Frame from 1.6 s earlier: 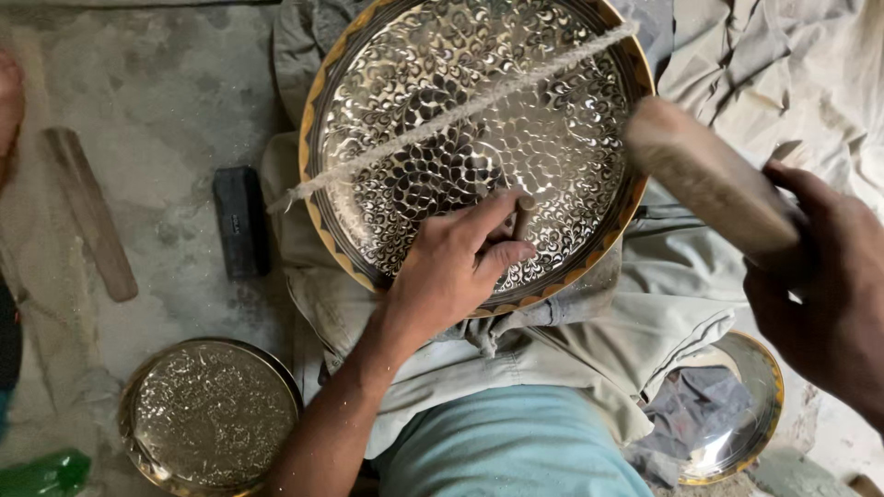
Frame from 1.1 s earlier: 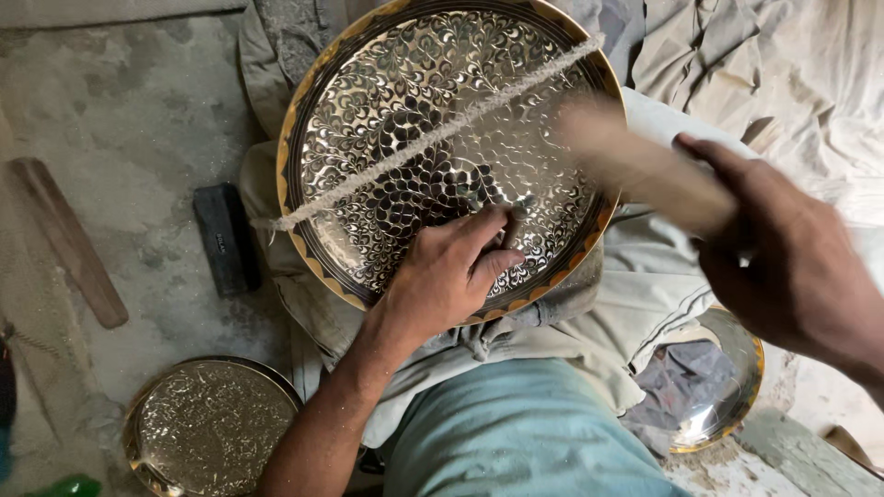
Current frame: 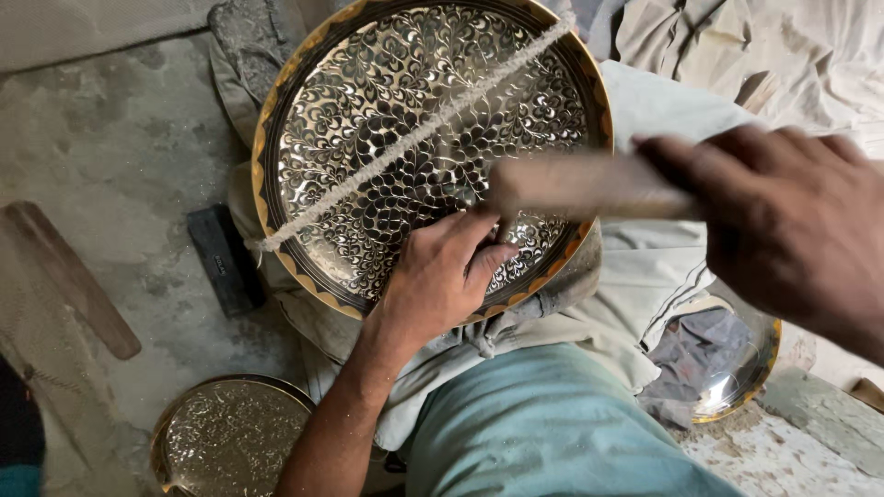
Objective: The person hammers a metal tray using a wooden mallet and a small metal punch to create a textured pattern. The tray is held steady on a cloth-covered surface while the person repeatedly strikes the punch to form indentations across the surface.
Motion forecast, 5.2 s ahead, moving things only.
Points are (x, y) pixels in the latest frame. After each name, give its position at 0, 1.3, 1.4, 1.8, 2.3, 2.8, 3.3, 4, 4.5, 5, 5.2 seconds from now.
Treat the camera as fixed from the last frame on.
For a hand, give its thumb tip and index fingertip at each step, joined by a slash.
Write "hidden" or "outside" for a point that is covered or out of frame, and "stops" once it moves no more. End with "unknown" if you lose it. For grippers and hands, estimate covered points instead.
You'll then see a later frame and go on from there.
wooden mallet stick: (656, 186) (682, 195) (716, 184) (704, 189) (664, 138) (686, 164) (608, 135) (519, 179) (532, 174) (554, 158) (544, 156)
small metal punch: (503, 229) (512, 223) (513, 224) (519, 220) (487, 217) (499, 228) (448, 272) (457, 266) (465, 274) stops
left hand: (515, 249)/(508, 216) (516, 248)/(514, 219) (518, 249)/(517, 218) (522, 247)/(521, 213) (507, 236)/(491, 216) (504, 239)/(495, 225) (482, 260)/(457, 259) (487, 261)/(466, 275) (486, 260)/(466, 265) (486, 263)/(455, 257) (486, 260)/(457, 255)
right hand: (705, 211)/(662, 150) (731, 219)/(719, 142) (739, 223)/(717, 155) (731, 227)/(719, 157) (711, 160)/(675, 110) (743, 160)/(702, 129) (692, 137)/(601, 89) (572, 162)/(506, 122) (601, 154)/(549, 132) (587, 144)/(539, 114) (580, 147)/(534, 120)

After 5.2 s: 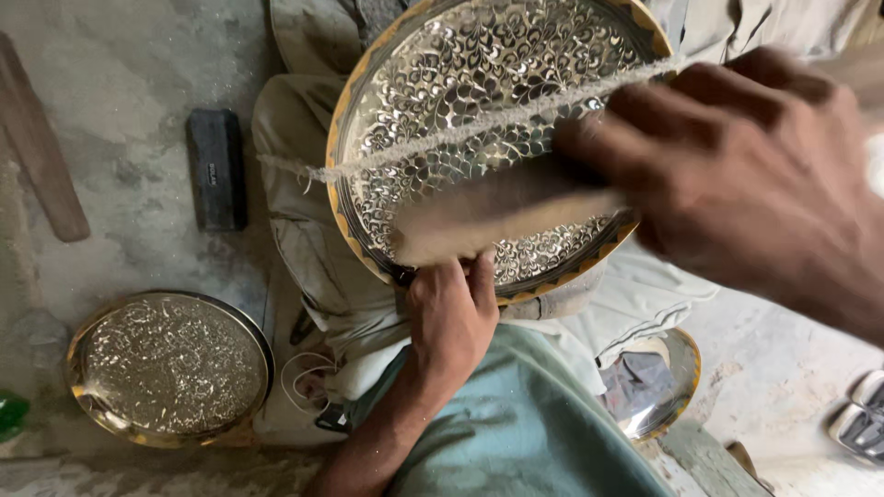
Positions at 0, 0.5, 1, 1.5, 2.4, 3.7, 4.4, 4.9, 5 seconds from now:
wooden mallet stick: (587, 177) (613, 235) (724, 203) (718, 260) (627, 181) (558, 174) (581, 250) (722, 252) (728, 252)
small metal punch: (466, 262) (490, 245) (514, 227) (540, 250) (445, 254) (450, 251) (497, 242) (531, 236) (535, 240)
left hand: (490, 253)/(463, 240) (482, 257)/(470, 237) (508, 256)/(514, 212) (508, 257)/(538, 247) (480, 258)/(452, 249) (483, 257)/(455, 256) (481, 268)/(465, 239) (522, 258)/(530, 226) (515, 258)/(533, 231)
right hand: (622, 180)/(590, 141) (689, 246)/(643, 189) (698, 262)/(734, 202) (681, 303)/(696, 253) (660, 198)/(594, 135) (626, 194)/(584, 148) (673, 248)/(620, 179) (674, 297)/(716, 272) (668, 295)/(703, 276)

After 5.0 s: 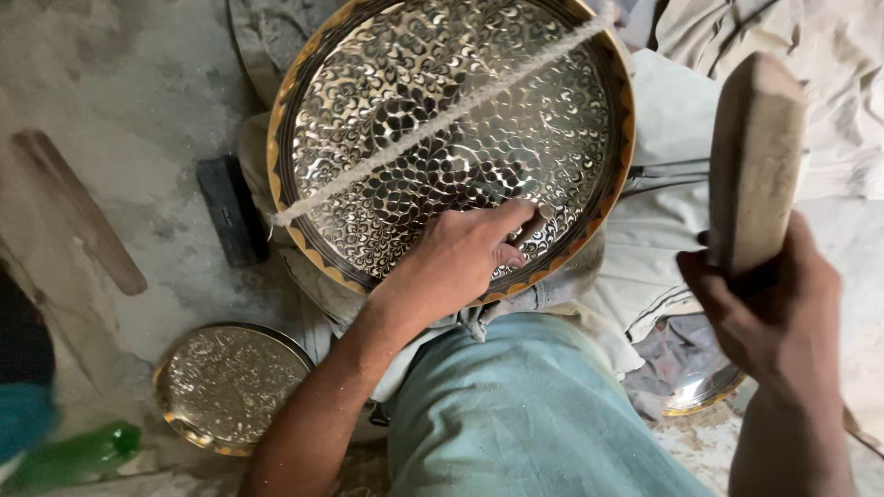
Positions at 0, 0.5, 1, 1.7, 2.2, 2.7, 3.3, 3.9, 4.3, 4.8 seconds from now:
wooden mallet stick: (753, 200) (721, 269) (685, 194) (579, 140) (583, 164) (572, 145) (576, 133) (543, 173) (625, 209) (678, 124)
small metal punch: (533, 224) (541, 251) (422, 237) (447, 233) (451, 239) (452, 230) (452, 231) (441, 256) (447, 234) (471, 224)
left hand: (515, 246)/(529, 216) (508, 254)/(541, 241) (455, 250)/(430, 235) (474, 248)/(448, 237) (472, 248)/(449, 235) (473, 248)/(445, 218) (473, 248)/(446, 214) (469, 255)/(439, 256) (466, 247)/(444, 215) (483, 247)/(467, 215)
right hand: (689, 259)/(730, 231) (659, 301)/(688, 270) (675, 260)/(712, 184) (623, 188)/(593, 88) (649, 169)/(566, 109) (638, 165)/(577, 91) (655, 161)/(592, 112) (568, 152)/(511, 106) (698, 217)/(645, 158) (659, 204)/(662, 128)

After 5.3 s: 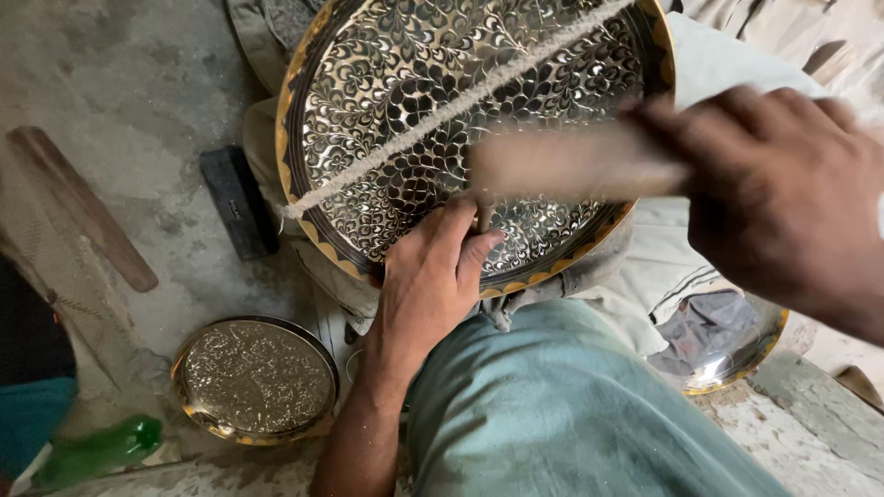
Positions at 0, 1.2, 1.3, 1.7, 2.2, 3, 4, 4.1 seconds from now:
wooden mallet stick: (635, 160) (629, 177) (642, 165) (610, 156) (640, 210) (661, 204) (657, 197) (733, 153)
small metal punch: (485, 214) (486, 220) (487, 215) (463, 226) (427, 214) (491, 221) (494, 223) (504, 215)
left hand: (500, 236)/(486, 200) (496, 236)/(487, 201) (498, 240)/(487, 207) (486, 236)/(465, 211) (458, 218)/(440, 208) (506, 239)/(504, 198) (503, 242)/(510, 199) (504, 244)/(504, 208)
right hand: (684, 192)/(646, 124) (694, 189)/(658, 116) (705, 199)/(644, 136) (661, 164)/(606, 101) (691, 207)/(653, 156) (682, 211)/(679, 175) (685, 217)/(671, 171) (673, 209)/(677, 154)

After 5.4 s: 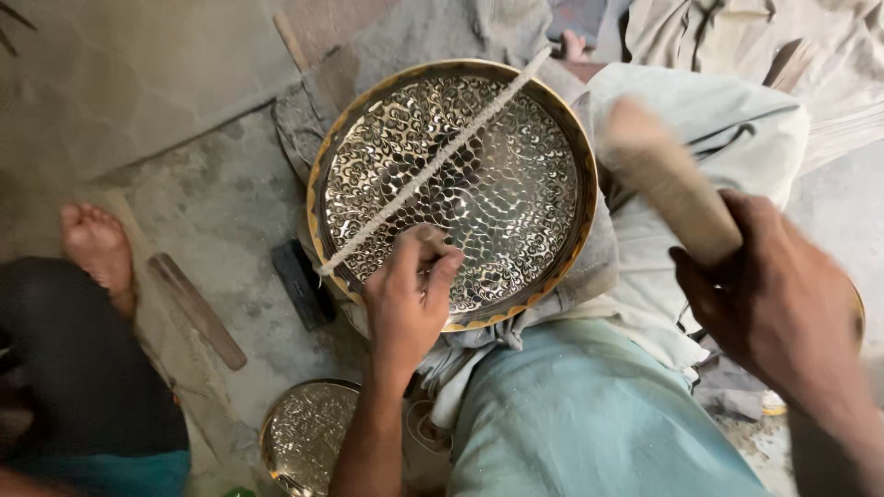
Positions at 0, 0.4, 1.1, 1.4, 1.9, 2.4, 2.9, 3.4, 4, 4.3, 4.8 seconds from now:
wooden mallet stick: (691, 207) (674, 245) (669, 246) (629, 278) (650, 256) (626, 283) (678, 261) (631, 198) (551, 179) (562, 172) (589, 178)
small metal punch: (437, 243) (496, 244) (502, 242) (497, 247) (505, 244) (498, 252) (500, 254) (432, 253) (448, 250) (449, 247) (453, 258)
left hand: (455, 256)/(443, 231) (501, 264)/(501, 231) (491, 260)/(501, 235) (485, 258)/(501, 236) (489, 259)/(507, 235) (479, 261)/(508, 234) (477, 264)/(505, 240) (454, 260)/(437, 246) (472, 252)/(448, 241) (474, 249)/(452, 243) (475, 249)/(454, 248)
right hand: (685, 267)/(715, 205) (661, 298)/(697, 229) (638, 302)/(656, 232) (648, 307)/(647, 250) (643, 314)/(651, 259) (631, 319)/(636, 257) (641, 308)/(652, 256) (672, 228)/(648, 157) (593, 188)/(543, 117) (599, 169)/(535, 129) (636, 184)/(575, 138)

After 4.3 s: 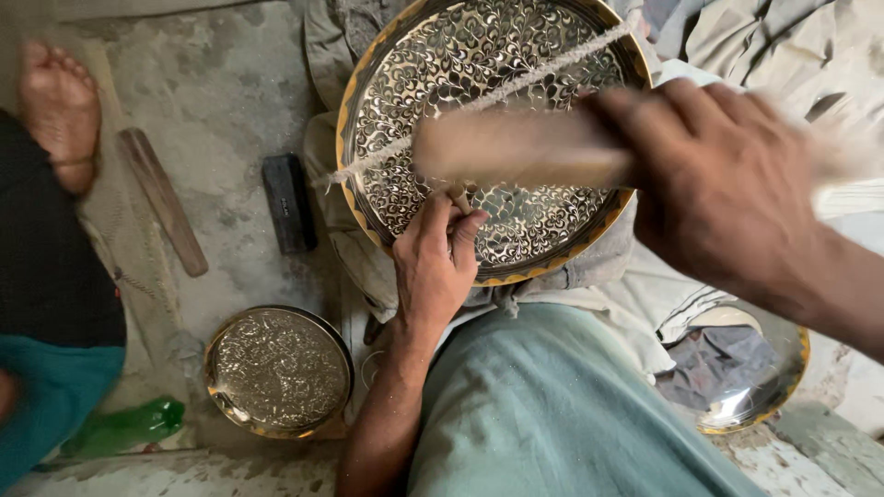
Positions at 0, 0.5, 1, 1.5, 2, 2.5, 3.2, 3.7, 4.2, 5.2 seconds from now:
wooden mallet stick: (608, 149) (626, 166) (653, 156) (603, 103) (610, 156) (617, 161) (593, 130) (642, 137) (596, 159) (588, 161)
small metal punch: (460, 202) (461, 214) (458, 201) (460, 208) (460, 220) (465, 215) (463, 210) (446, 226) (450, 239) (453, 225)
left hand: (484, 211)/(463, 199) (486, 211)/(465, 204) (482, 213)/(462, 197) (483, 216)/(461, 198) (480, 219)/(459, 201) (480, 217)/(457, 194) (482, 224)/(461, 204) (473, 231)/(449, 226) (472, 231)/(452, 230) (474, 232)/(454, 222)
right hand: (644, 157)/(599, 94) (670, 184)/(626, 120) (697, 170)/(647, 120) (616, 163)/(603, 89) (641, 167)/(612, 116) (657, 163)/(619, 116) (642, 157)/(596, 90) (682, 155)/(636, 96) (607, 164)/(570, 120) (599, 164)/(579, 113)

